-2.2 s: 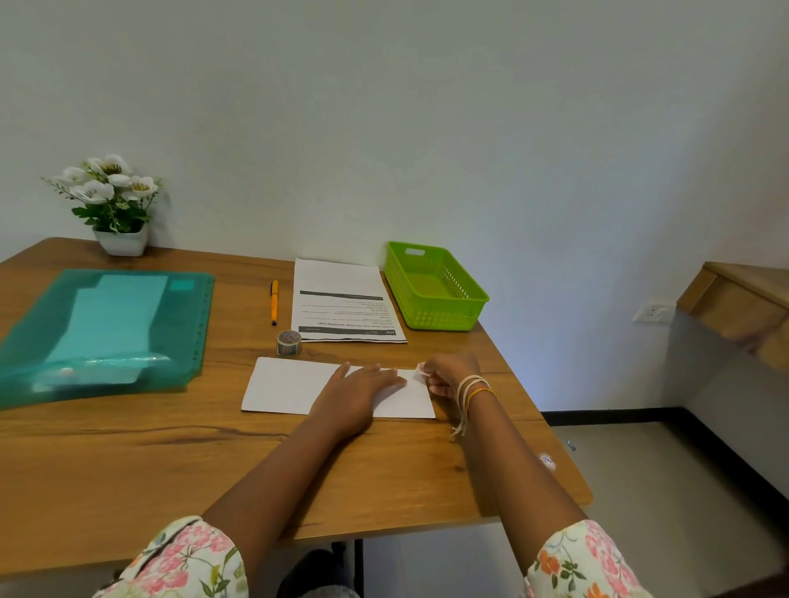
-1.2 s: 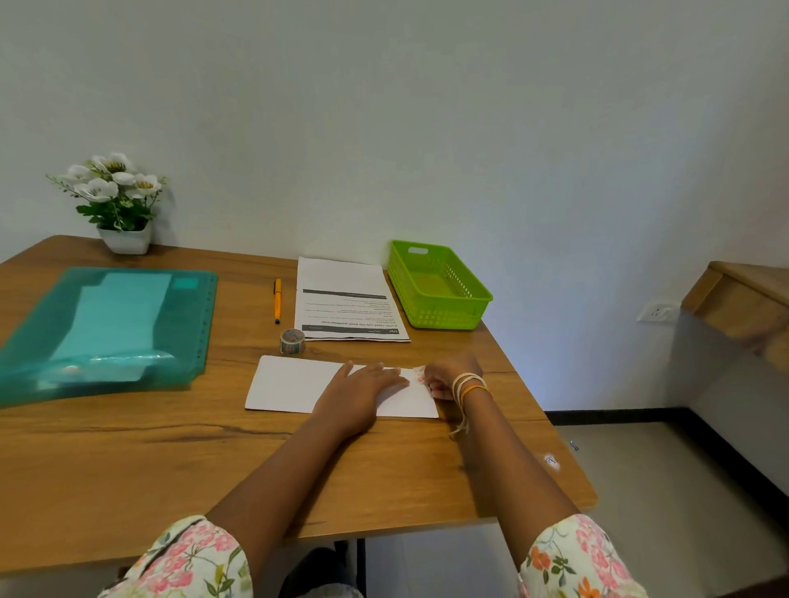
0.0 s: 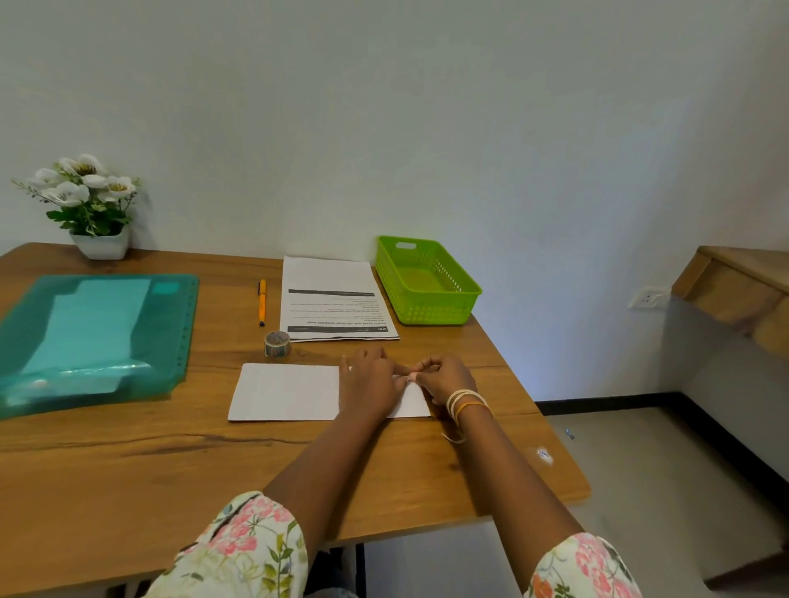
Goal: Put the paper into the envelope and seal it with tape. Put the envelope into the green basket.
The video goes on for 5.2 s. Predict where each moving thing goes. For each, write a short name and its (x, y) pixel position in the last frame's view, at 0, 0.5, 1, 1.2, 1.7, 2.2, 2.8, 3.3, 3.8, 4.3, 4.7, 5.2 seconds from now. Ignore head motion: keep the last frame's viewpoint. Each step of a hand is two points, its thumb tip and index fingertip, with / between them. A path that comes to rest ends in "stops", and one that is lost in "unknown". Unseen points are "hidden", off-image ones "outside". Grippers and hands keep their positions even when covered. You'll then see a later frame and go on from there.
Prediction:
white envelope: (328, 392) (328, 391) (328, 392) (326, 395) (347, 441) (365, 423) (414, 322) (420, 256) (424, 272) (420, 279) (426, 283) (426, 283)
small patterned piece of tape: (412, 376) (410, 375) (411, 378) (407, 379) (381, 376) (377, 338) (416, 260) (400, 203) hidden hidden hidden hidden
left hand: (411, 373)/(405, 366) (409, 375)/(403, 361) (412, 383)/(401, 368) (409, 390)/(394, 364) (380, 411)/(345, 375) (375, 359)/(340, 355) (391, 360)/(382, 368) (418, 300)/(410, 299) (419, 283)/(406, 278) (368, 313)/(374, 311) (309, 361)/(318, 351) (287, 362)/(287, 341)
right hand: (409, 373)/(413, 375) (418, 371)/(415, 370) (414, 380)/(409, 371) (420, 399)/(420, 372) (409, 391)/(420, 381) (404, 374)/(405, 379) (426, 312)/(430, 310) (443, 309)/(444, 299) (445, 287)/(445, 278) (433, 283)/(445, 281) (348, 346)/(344, 334) (332, 334)/(329, 336)

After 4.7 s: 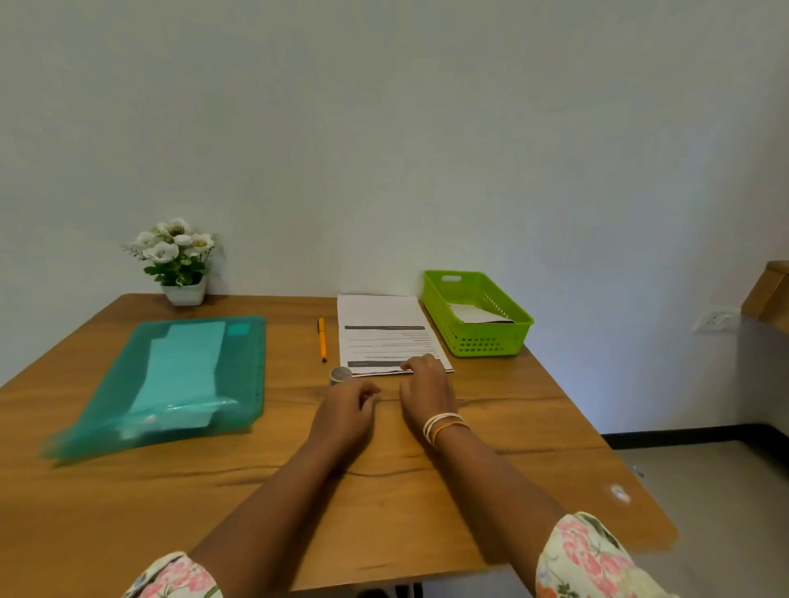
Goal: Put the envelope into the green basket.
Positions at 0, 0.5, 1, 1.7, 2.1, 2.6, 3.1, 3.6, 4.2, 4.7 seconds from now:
printed paper sheet: (387, 330) (387, 330) (397, 348) (395, 377) (400, 445) (420, 437) (429, 439) (432, 443) (426, 447) (423, 443)
left hand: (373, 396)/(380, 386) (352, 397)/(350, 377) (345, 394)/(344, 383) (344, 410)/(337, 387) (313, 399)/(311, 396) (325, 414)/(314, 387) (329, 413)/(325, 376) (361, 442)/(366, 424) (345, 414)/(341, 397) (371, 430)/(369, 390)
right hand: (407, 381)/(402, 369) (390, 369)/(387, 371) (384, 397)/(395, 385) (378, 420)/(386, 428) (392, 419)/(392, 409) (388, 433)/(398, 409) (367, 438)/(365, 421) (388, 431)/(393, 417) (384, 432)/(385, 425) (372, 401)/(380, 412)

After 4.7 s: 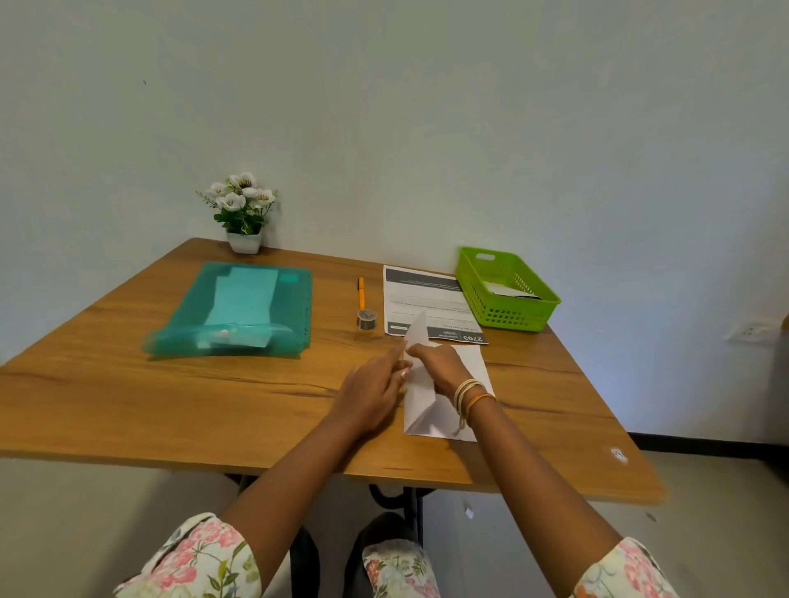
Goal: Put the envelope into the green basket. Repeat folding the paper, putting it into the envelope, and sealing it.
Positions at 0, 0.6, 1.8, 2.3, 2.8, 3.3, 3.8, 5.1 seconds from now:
printed paper sheet: (444, 390) (448, 386) (446, 376) (443, 382) (447, 375) (443, 375) (467, 374) (496, 373)
left hand: (402, 366)/(404, 334) (411, 381)/(413, 374) (422, 368)/(433, 351) (420, 377)/(429, 357) (427, 380)/(429, 357) (401, 375)/(402, 350) (411, 372)/(409, 344) (305, 366)/(312, 348)
right hand: (405, 344)/(410, 357) (427, 373)/(448, 373) (445, 374)/(440, 366) (464, 381)/(455, 363) (431, 381)/(431, 360) (483, 386)/(485, 364) (448, 379)/(445, 357) (355, 363)/(355, 339)

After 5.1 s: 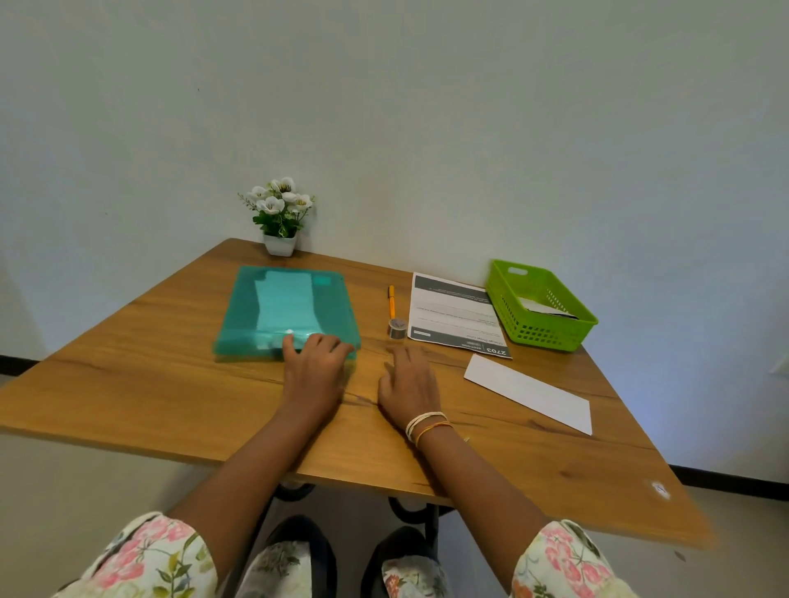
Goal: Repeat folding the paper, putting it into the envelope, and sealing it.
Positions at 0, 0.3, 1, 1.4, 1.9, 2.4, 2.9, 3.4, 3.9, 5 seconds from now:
white envelope: hidden hidden (299, 308) (304, 311) (384, 299) (422, 311) (405, 349) (395, 353) (397, 348) (439, 348)
teal plastic folder: (287, 312) (297, 317) (302, 318) (303, 314) (304, 309) (308, 310) (290, 305) stops
left hand: (337, 372)/(345, 355) (352, 364)/(361, 350) (287, 362)/(289, 357) (287, 349)/(289, 359) (312, 361)/(303, 339) (335, 363)/(329, 333) (326, 350)/(304, 323) (407, 372)/(397, 341) (426, 398)/(415, 349) (450, 382)/(447, 375)
right hand: (387, 373)/(388, 348) (367, 359)/(361, 354) (325, 349)/(323, 334) (339, 345)/(336, 343) (434, 281)/(433, 273) (465, 333)/(477, 322) (441, 380)/(456, 361) (435, 391)/(427, 389) (437, 393)/(430, 369) (469, 382)/(480, 367)

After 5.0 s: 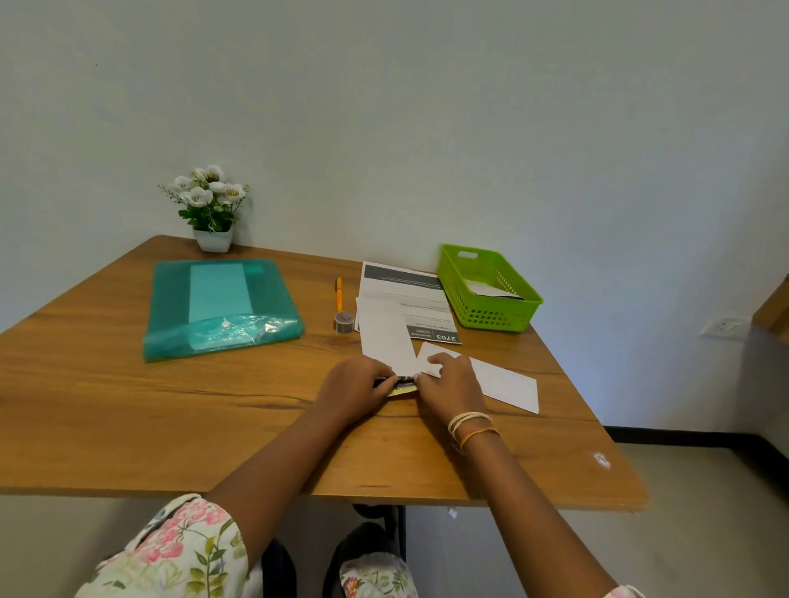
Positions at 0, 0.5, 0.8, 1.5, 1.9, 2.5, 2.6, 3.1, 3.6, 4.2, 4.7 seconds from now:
printed paper sheet: (485, 377) (475, 391) (489, 397) (445, 415) (432, 416) (423, 395) (419, 394) (411, 378) (404, 379) hidden hidden
right hand: (417, 373)/(428, 356) (448, 378)/(479, 370) (466, 367)/(485, 366) (426, 401)/(427, 404) (414, 382)/(430, 389) (419, 374)/(434, 373) (415, 384)/(430, 375) (421, 381)/(429, 367) (415, 382)/(420, 380) (426, 376)/(425, 363) (426, 383)/(427, 379)

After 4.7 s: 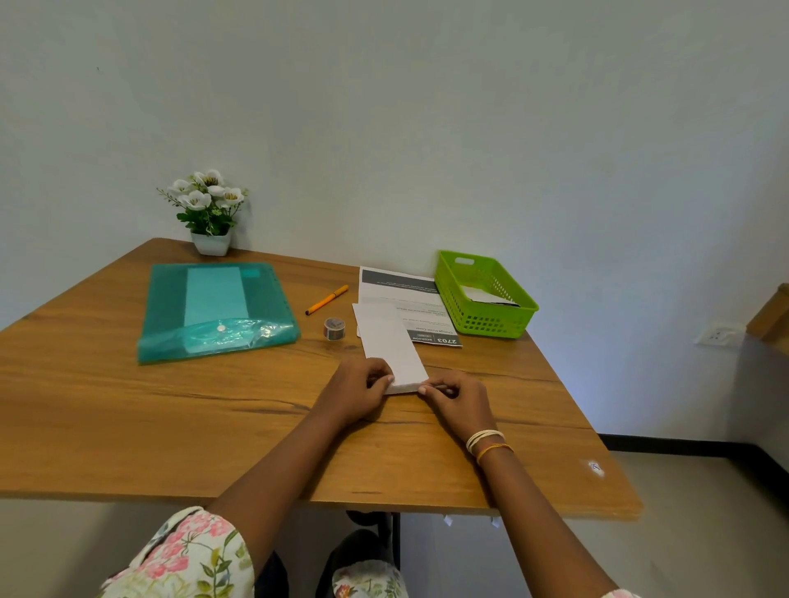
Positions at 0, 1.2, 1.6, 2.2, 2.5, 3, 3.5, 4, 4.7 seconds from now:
white envelope: (388, 346) (389, 349) (389, 334) (418, 334) (404, 363) (394, 370) stops
small tape roll: (334, 329) (334, 329) (334, 329) (334, 329) (334, 329) (334, 329) (335, 327) (394, 339) (404, 354)
left hand: (391, 375)/(394, 374) (395, 405)/(405, 382) (396, 399)/(398, 363) (341, 344)/(343, 330) (328, 361)/(334, 349) (325, 351)/(324, 355) (324, 333)/(327, 311) (389, 344)/(385, 341) (398, 364)/(398, 359)
right hand: (421, 389)/(422, 385) (417, 384)/(427, 389) (404, 375)/(412, 373) (438, 346)/(441, 353) (450, 374)/(460, 363) (430, 384)/(442, 373) (424, 382)/(437, 369) (420, 374)/(428, 363) (406, 367)/(408, 352)

